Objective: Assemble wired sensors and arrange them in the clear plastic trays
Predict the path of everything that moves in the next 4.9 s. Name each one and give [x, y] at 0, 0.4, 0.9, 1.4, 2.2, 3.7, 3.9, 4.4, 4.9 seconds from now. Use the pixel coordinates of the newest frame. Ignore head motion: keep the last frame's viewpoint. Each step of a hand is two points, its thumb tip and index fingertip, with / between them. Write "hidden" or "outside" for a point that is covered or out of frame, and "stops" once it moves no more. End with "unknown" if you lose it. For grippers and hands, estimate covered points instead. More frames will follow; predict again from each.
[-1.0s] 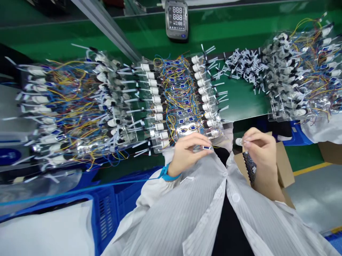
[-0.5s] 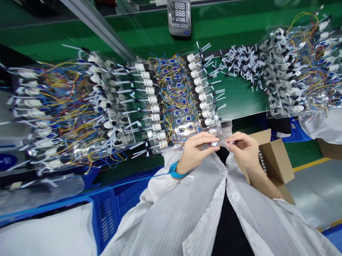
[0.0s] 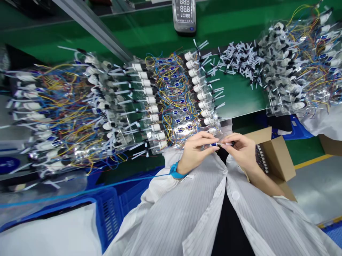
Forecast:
wired sensor with white cylinder: [228, 144] [226, 144] [226, 143] [224, 144] [228, 150] [210, 132] [210, 128] stops
wired sensor with white cylinder: hidden hidden hidden hidden hidden hidden hidden [214, 121] [226, 117]
left hand: [220, 148]/[220, 141] [220, 148]/[219, 142] [219, 147]/[220, 141] [219, 146]/[222, 143] [222, 157]/[225, 142] [193, 152]/[198, 147] [178, 142]/[184, 137] [196, 138]/[195, 128] [185, 131]/[186, 131]
right hand: [221, 146]/[223, 143] [221, 145]/[224, 143] [220, 143]/[223, 143] [221, 144]/[221, 145] [225, 151]/[229, 153] [211, 135]/[207, 133] [221, 132]/[222, 123] [230, 123]/[233, 121] unknown

